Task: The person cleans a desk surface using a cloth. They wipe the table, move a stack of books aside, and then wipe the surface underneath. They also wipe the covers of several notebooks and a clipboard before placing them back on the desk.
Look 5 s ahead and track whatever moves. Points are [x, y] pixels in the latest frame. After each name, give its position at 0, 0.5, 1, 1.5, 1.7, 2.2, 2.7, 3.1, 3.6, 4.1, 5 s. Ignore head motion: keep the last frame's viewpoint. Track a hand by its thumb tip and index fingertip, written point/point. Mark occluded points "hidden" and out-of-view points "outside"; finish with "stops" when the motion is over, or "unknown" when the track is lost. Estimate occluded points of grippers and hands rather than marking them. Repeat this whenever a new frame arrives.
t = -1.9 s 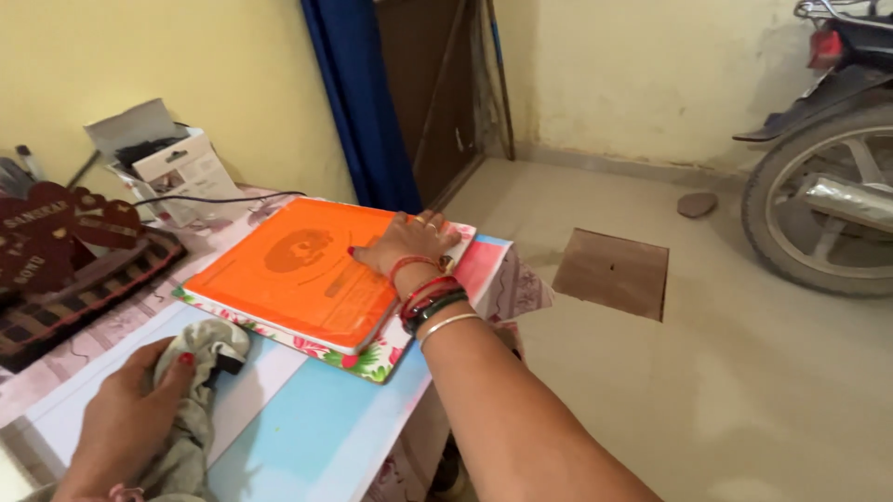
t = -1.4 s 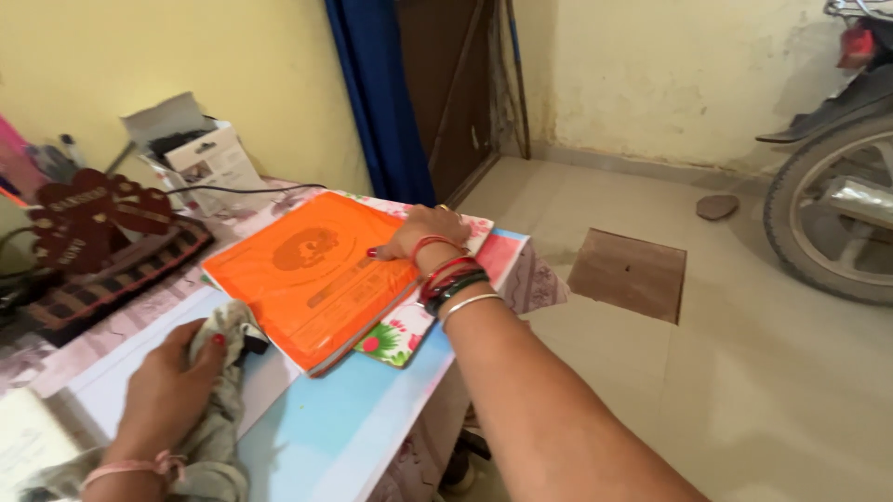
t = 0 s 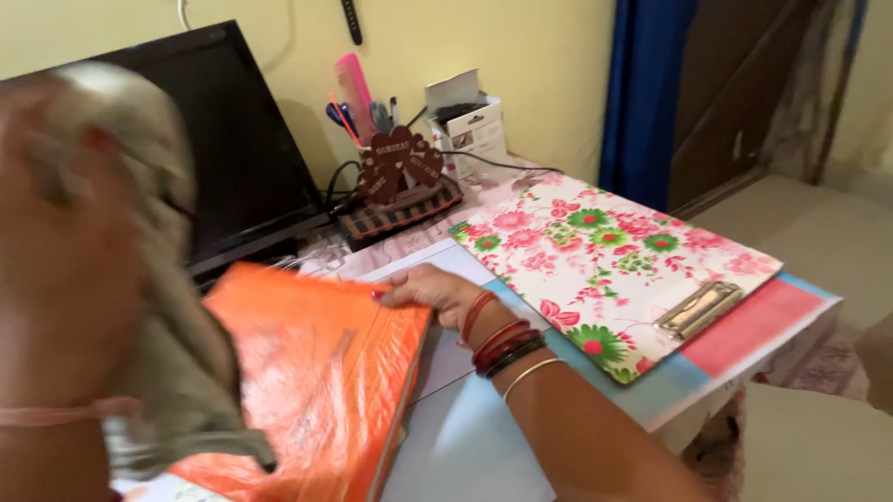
orange plastic-covered notebook: [307, 376] [247, 393] [259, 384] [270, 403] [273, 399] [273, 402] [280, 394] [288, 393] [282, 388] [259, 396] [283, 400]
grey cloth with black trim: [154, 279] [319, 383] [280, 358] [244, 384] [255, 375] [239, 380] [188, 432] [219, 420] [113, 457] [106, 462] [43, 488]
left hand: [138, 203]/[110, 172] [368, 301]/[367, 283] [296, 304]/[299, 270] [259, 322]/[272, 292] [272, 316]/[273, 286] [253, 319]/[255, 291] [184, 369]/[172, 337] [251, 353]/[254, 317] [55, 381]/[43, 356] [89, 414]/[96, 391] [71, 411]/[73, 395]
right hand: [380, 298]/[368, 295] [369, 329]/[360, 317] [361, 325]/[363, 320] [362, 322]/[368, 323] [362, 319]/[369, 321] [361, 319]/[367, 321] [358, 313]/[366, 315] [362, 316]/[370, 319] [361, 309]/[371, 314] [307, 324]/[307, 312] [165, 414]/[162, 371]

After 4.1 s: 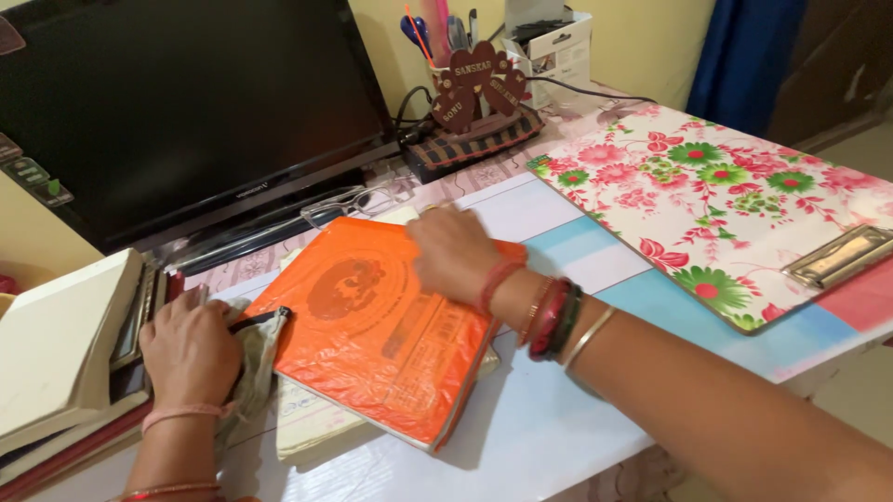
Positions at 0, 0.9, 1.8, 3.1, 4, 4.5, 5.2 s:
orange plastic-covered notebook: [380, 321] [393, 329] [398, 331] [396, 332] [401, 333] [404, 333] [416, 311]
grey cloth with black trim: [248, 365] [205, 380] [211, 409] stops
left hand: [223, 322]/[227, 303] [212, 317]/[212, 304] [270, 334]/[252, 309] [283, 332]/[269, 326] [276, 338]/[264, 318] [282, 340]/[266, 327] [305, 357]/[275, 315]
right hand: [418, 256]/[418, 244] [286, 329]/[279, 291] [289, 336]/[281, 283] [293, 337]/[288, 283] [292, 338]/[289, 284] [298, 341]/[293, 285] [321, 354]/[333, 277]

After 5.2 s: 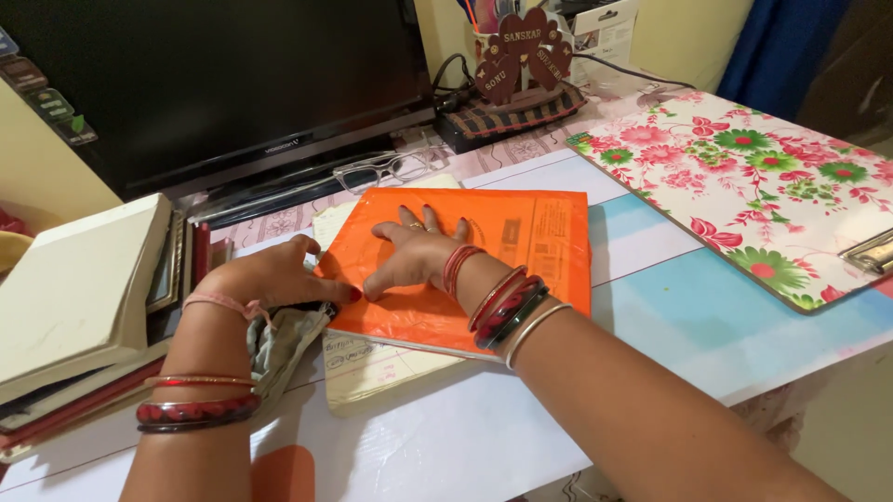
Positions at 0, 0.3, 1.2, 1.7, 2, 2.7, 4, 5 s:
orange plastic-covered notebook: [460, 269] [460, 269] [455, 266] [456, 262] [460, 265] [468, 263] [536, 297] [531, 300]
left hand: [355, 303]/[319, 263] [353, 302]/[322, 266] [357, 304]/[330, 276] [340, 296]/[314, 264] [314, 276]/[307, 283] [313, 253]/[318, 254] [381, 225]/[385, 223] [391, 223]/[395, 231]
right hand: [370, 302]/[377, 231] [371, 302]/[378, 230] [364, 296]/[381, 229] [371, 296]/[375, 235] [371, 281]/[377, 241] [315, 217]/[326, 187] [400, 217]/[386, 216] [402, 224]/[387, 218]

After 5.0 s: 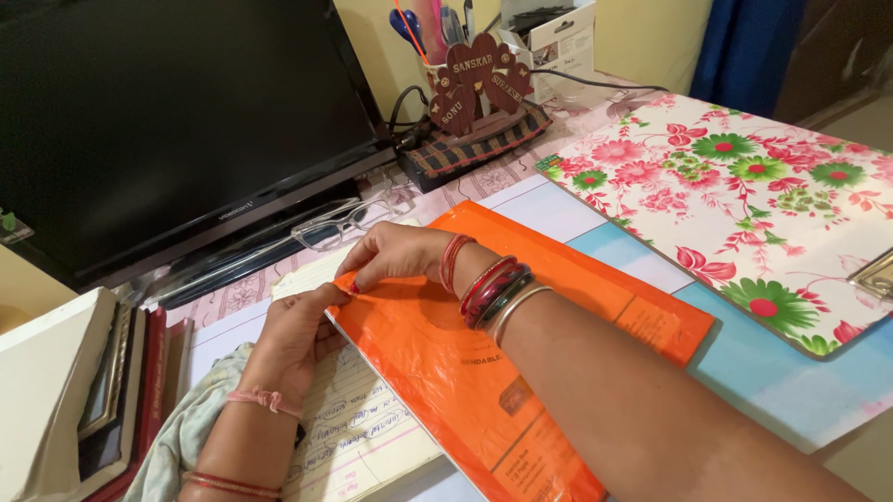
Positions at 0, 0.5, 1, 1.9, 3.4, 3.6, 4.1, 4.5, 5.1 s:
orange plastic-covered notebook: [509, 356] [510, 353] [508, 351] [502, 350] [501, 351] [501, 351] [495, 350] [487, 347] [428, 405]
left hand: [342, 291]/[350, 298] [345, 291]/[349, 297] [345, 292]/[352, 300] [360, 270]/[357, 278] [378, 266]/[378, 272] [377, 266]/[377, 273] [378, 267]/[380, 277] [365, 280]/[375, 277] [292, 335]/[305, 318]
right hand: [356, 289]/[340, 282] [352, 291]/[343, 287] [352, 293]/[343, 287] [390, 264]/[383, 258] [390, 271]/[386, 265] [387, 274]/[387, 265] [389, 273]/[386, 267] [387, 271]/[381, 256] [398, 266]/[408, 237]

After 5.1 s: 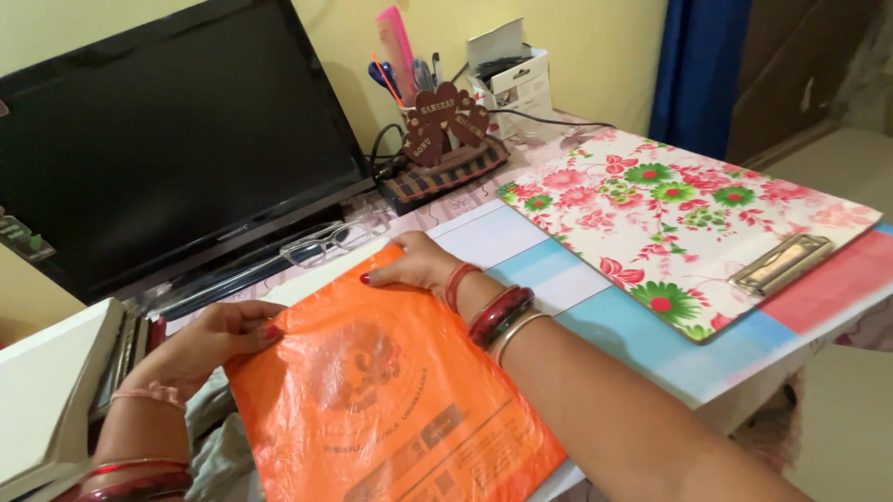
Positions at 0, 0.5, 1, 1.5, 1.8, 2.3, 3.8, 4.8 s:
orange plastic-covered notebook: [391, 393] [406, 404] [412, 412] [416, 416] [414, 416] [402, 395] [377, 360] [376, 366]
grey cloth with black trim: [216, 439] [216, 439] [216, 439] [216, 439] [216, 439] [216, 439] [393, 332] [403, 297]
left hand: [275, 333]/[287, 320] [342, 281]/[349, 288] [356, 296]/[364, 296] [362, 298]/[366, 300] [363, 298]/[367, 299] [342, 295]/[345, 282] [425, 309]/[396, 261] [400, 252]/[385, 231]
right hand: [365, 274]/[376, 251] [370, 279]/[376, 253] [369, 290]/[378, 267] [368, 292]/[379, 270] [364, 295]/[384, 267] [382, 285]/[380, 285] [425, 223]/[419, 247] [414, 227]/[409, 244]

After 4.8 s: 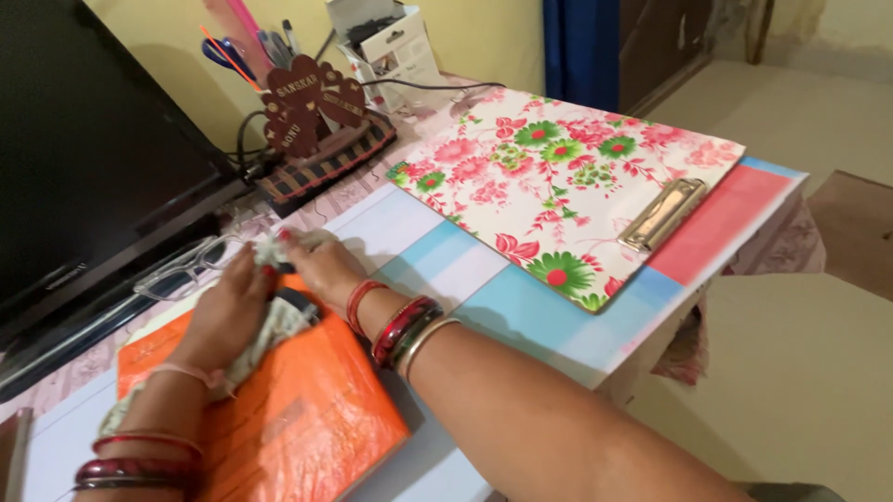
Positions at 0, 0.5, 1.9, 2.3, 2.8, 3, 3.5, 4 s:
orange plastic-covered notebook: [265, 404] [262, 393] [260, 413] [262, 409] [256, 410] [247, 408] [200, 373] [183, 315]
grey cloth with black trim: [262, 332] [195, 373] [180, 442] [275, 342] [169, 402] [103, 461] outside outside
left hand: [268, 272]/[252, 248] [198, 357]/[176, 336] [166, 401]/[130, 371] [270, 296]/[253, 276] [144, 376]/[129, 372] [97, 432]/[79, 433] outside/[53, 402] outside
right hand: [282, 240]/[286, 256] [284, 269]/[300, 275] [292, 271]/[295, 271] [306, 257]/[311, 265] [304, 261]/[308, 276] [296, 263]/[302, 276] [301, 226]/[296, 233] [325, 221]/[323, 226]

